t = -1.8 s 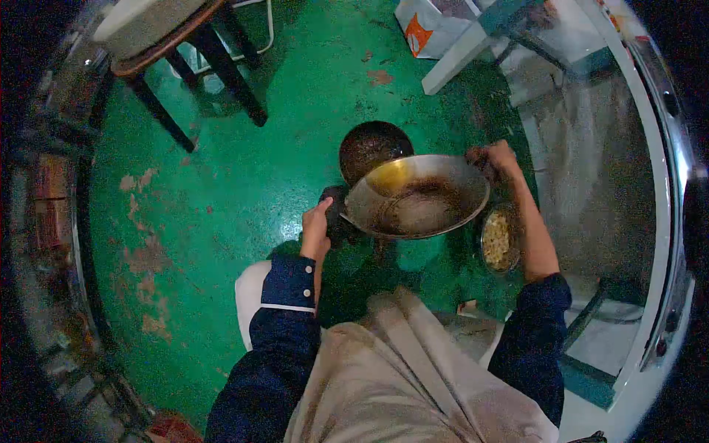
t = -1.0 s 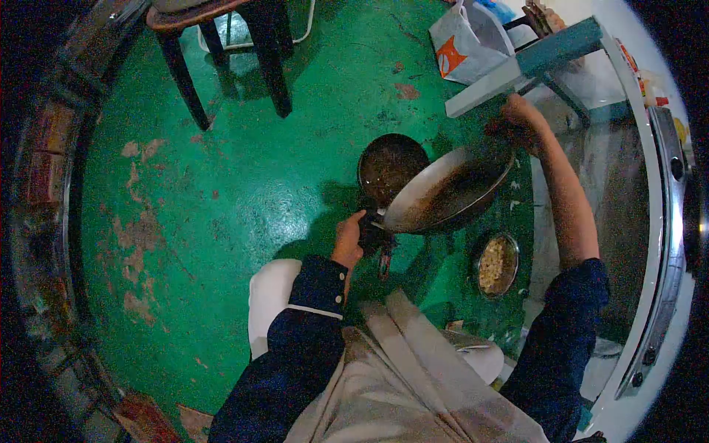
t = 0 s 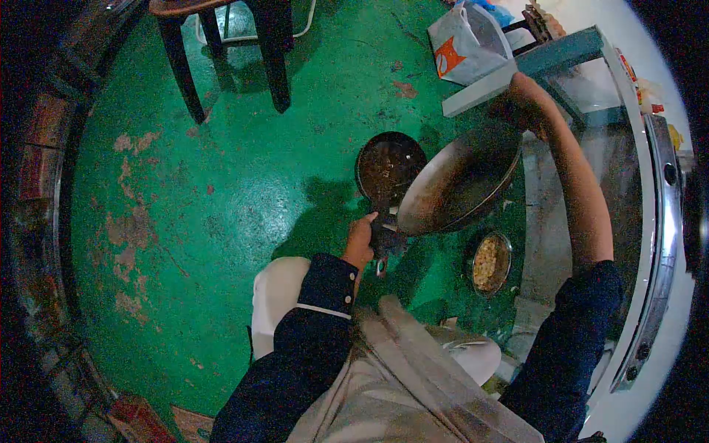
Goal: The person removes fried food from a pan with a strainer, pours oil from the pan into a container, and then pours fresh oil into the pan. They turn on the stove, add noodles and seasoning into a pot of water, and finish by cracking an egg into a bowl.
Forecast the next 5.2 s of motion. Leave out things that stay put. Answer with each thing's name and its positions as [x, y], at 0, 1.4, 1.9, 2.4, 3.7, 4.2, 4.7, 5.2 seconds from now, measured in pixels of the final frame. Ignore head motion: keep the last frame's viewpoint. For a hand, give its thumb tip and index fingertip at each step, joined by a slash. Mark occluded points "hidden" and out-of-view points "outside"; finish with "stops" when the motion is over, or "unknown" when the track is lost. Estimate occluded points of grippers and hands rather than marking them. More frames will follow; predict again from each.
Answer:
steel wok: [460, 179] [466, 186] [434, 213] [480, 202] hidden hidden hidden hidden
dark grey cloth: [387, 233] [392, 239] [355, 215] [405, 137] hidden hidden hidden hidden
brown cloth: [511, 111] [518, 113] [506, 195] [524, 248] hidden [659, 355] hidden hidden
left hand: [376, 212]/[384, 215] [383, 221]/[392, 221] [351, 199]/[353, 204] [423, 128]/[389, 116] unknown
right hand: [495, 100]/[491, 92] [500, 100]/[500, 92] [506, 177]/[501, 180] [528, 248]/[524, 240] unknown

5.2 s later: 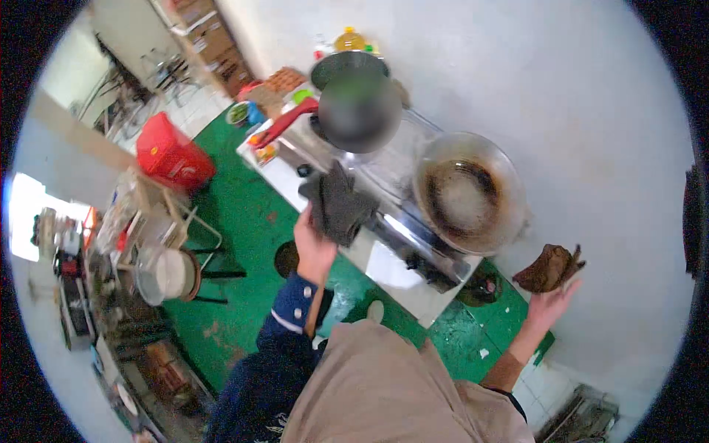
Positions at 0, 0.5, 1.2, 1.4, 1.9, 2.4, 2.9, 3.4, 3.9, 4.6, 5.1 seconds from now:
dark grey cloth: [338, 204] [217, 309] [139, 345] [132, 352] [147, 418] outside outside outside outside stops
brown cloth: [549, 269] [221, 288] [107, 330] [106, 344] [130, 407] outside outside outside outside hidden hidden
left hand: [310, 200]/[325, 188] [190, 324]/[198, 310] [119, 348]/[121, 341] [114, 352]/[116, 350] [133, 419]/[132, 420] outside outside outside outside outside outside
right hand: [571, 276]/[564, 257] [230, 281]/[232, 271] [104, 327]/[108, 323] [107, 348]/[107, 343] [125, 402]/[127, 402] outside outside outside outside outside outside

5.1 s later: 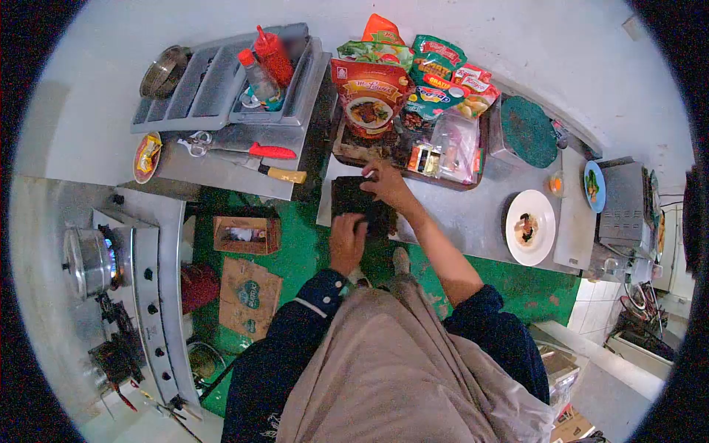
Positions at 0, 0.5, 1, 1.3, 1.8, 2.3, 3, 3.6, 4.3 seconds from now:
dark grey cloth: [361, 204] [363, 202] [353, 187] [353, 187] hidden hidden hidden hidden hidden
black frying pan: hidden hidden hidden [400, 405] [400, 405] [400, 405] [400, 403] [398, 410] [389, 431]
left hand: [365, 225]/[360, 219] [359, 235]/[352, 216] [337, 231]/[328, 213] [361, 332]/[355, 329] [431, 390]/[431, 386] [422, 418]/[426, 414] [420, 413]/[429, 413] [406, 407]/[407, 408] [417, 414]/[419, 418]
right hand: [365, 187]/[367, 175] [371, 220]/[371, 199] [355, 216]/[353, 194] [364, 313]/[353, 310] [362, 415]/[358, 415] [381, 441]/[380, 441] [376, 400]/[375, 402] [379, 404]/[376, 405] [386, 418]/[382, 418]

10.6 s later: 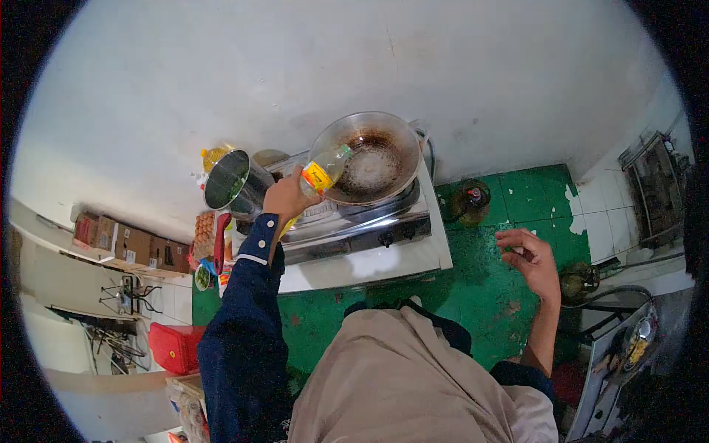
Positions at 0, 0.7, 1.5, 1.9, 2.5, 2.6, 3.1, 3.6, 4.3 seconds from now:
clear oil bottle with yellow label: [318, 177] [318, 171] [317, 165] [315, 167] [303, 157] [298, 150] [315, 194] [253, 309] [196, 374]
green bottle cap: [506, 248] [509, 254] [506, 247] [506, 244] [502, 220] [503, 203] [350, 139] [198, 292] hidden
left hand: [322, 199]/[300, 170] [319, 194]/[298, 170] [318, 185]/[298, 161] [317, 187]/[297, 160] [320, 163]/[293, 154] [316, 150]/[292, 146] [336, 200]/[304, 181] [268, 329]/[234, 307] [206, 391]/[188, 366]
right hand: [506, 259]/[502, 244] [507, 264]/[505, 250] [505, 257]/[501, 243] [503, 253]/[500, 240] [504, 231]/[503, 210] [501, 214]/[502, 192] [361, 154]/[349, 129] [203, 306]/[205, 285] [170, 362]/[162, 356]

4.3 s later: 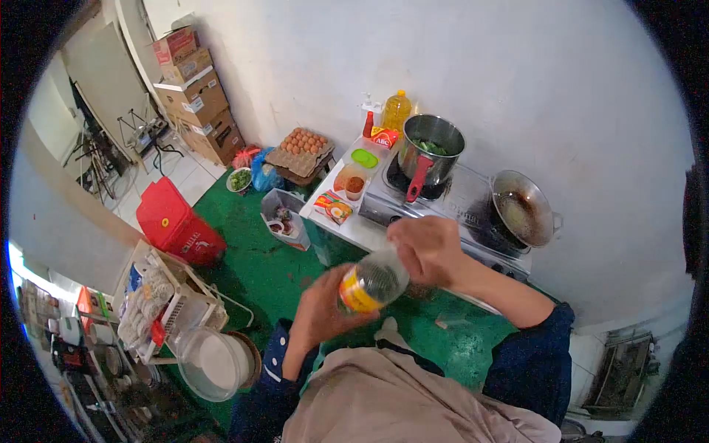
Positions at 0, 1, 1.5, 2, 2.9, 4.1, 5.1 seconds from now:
clear oil bottle with yellow label: [367, 286] [435, 93] [417, 118] [427, 98] hidden hidden hidden
green bottle cap: hidden [444, 76] [424, 112] [431, 92] hidden hidden hidden
right hand: [391, 251]/[394, 238] [441, 82]/[442, 76] [424, 117]/[423, 111] [440, 81]/[439, 77] [492, 273]/[498, 277] [497, 276]/[500, 273] [497, 276]/[500, 275]

